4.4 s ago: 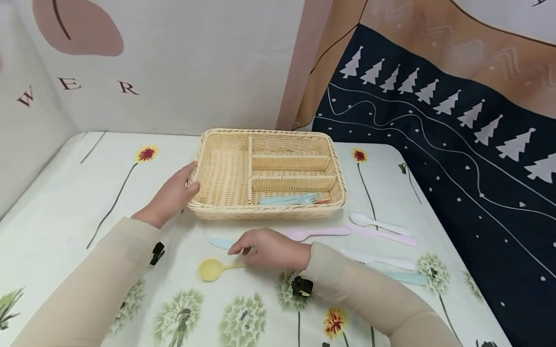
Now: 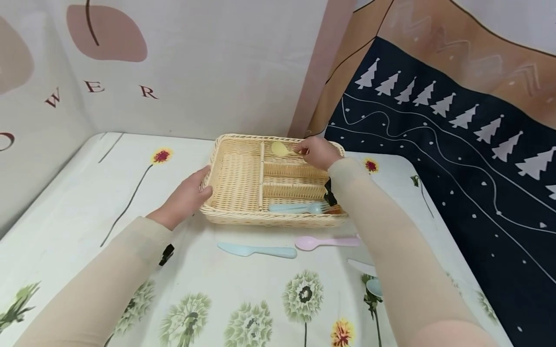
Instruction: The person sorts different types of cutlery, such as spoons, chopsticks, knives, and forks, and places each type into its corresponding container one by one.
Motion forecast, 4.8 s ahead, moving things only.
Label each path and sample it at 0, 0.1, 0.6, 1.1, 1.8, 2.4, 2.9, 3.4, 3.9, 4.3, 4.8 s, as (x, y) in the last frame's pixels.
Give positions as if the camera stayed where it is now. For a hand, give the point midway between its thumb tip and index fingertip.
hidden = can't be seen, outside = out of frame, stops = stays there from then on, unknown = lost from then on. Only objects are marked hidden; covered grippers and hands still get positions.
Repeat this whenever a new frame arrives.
right hand: (292, 154) (292, 155) (293, 156) (292, 159) (292, 153) (295, 148) (300, 160) (306, 180) (314, 206) (318, 217) (319, 236)

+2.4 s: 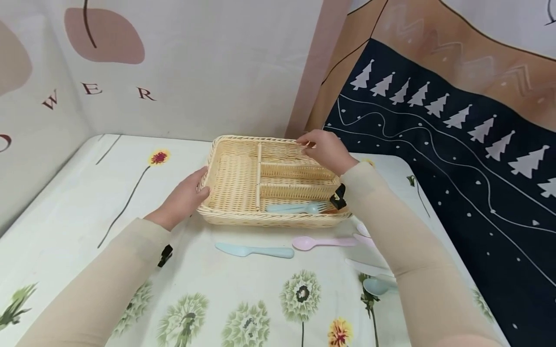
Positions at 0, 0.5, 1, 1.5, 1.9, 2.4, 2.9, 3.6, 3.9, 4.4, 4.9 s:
pink plastic spoon: (322, 242) (322, 242) (322, 242) (322, 242) (322, 242) (322, 242) (321, 242) (321, 241) (321, 241) (317, 245) (309, 219)
right hand: (292, 148) (296, 160) (302, 180) (310, 206) (315, 216) (315, 236) (318, 243) (318, 242) (319, 242) (315, 245) (309, 220)

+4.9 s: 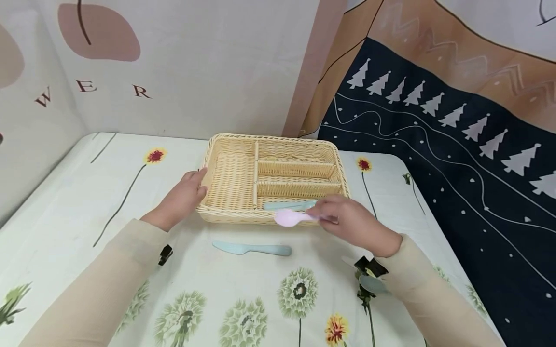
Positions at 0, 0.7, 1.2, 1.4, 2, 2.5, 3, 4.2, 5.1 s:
pink plastic spoon: (306, 217) (297, 165) (292, 147) (292, 145) (289, 145) (289, 151) (286, 156) hidden hidden
right hand: (307, 218) (298, 168) (291, 151) (289, 148) (286, 148) (286, 152) (286, 158) (288, 160) (330, 175)

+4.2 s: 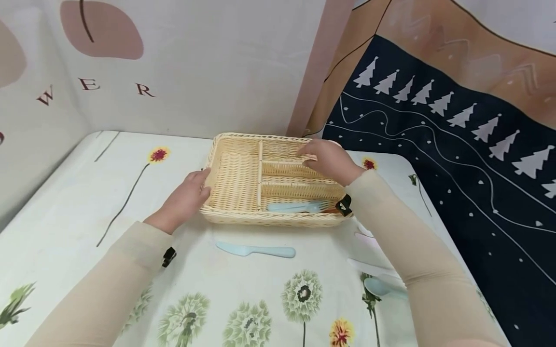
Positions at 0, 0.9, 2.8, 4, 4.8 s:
white plastic spoon: hidden (367, 229) (386, 235) (387, 199) (353, 159)
right hand: (293, 161) (336, 176) (377, 233) (380, 202) (350, 163)

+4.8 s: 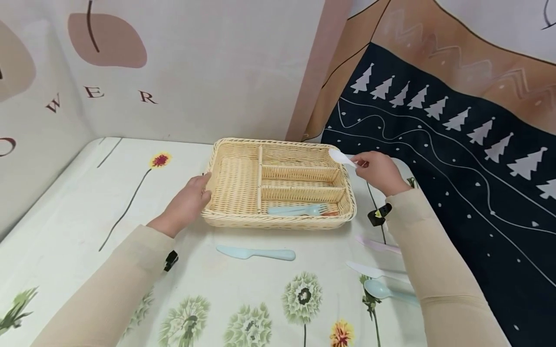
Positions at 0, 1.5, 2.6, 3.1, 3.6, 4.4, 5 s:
white plastic spoon: (350, 162) (300, 158) hidden hidden hidden hidden hidden
right hand: (348, 166) (297, 159) (293, 159) (300, 150) (318, 156) (345, 192) (365, 227)

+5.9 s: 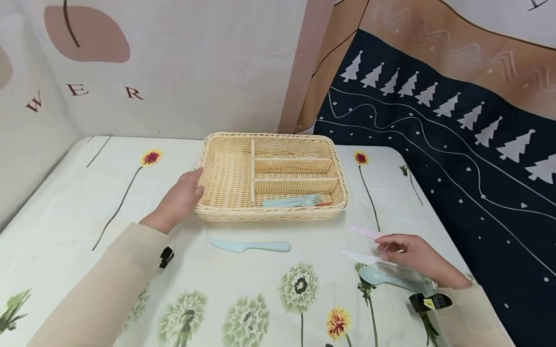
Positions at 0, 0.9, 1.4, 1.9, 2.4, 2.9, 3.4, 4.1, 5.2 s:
light blue plastic spoon: (389, 280) (383, 279) (385, 278) (385, 277) (376, 246) (361, 208) (341, 184) (321, 161) (293, 147)
right hand: (371, 250) (374, 277) (375, 280) (375, 277) (366, 246) (350, 208) (331, 185) (313, 162) (284, 147)

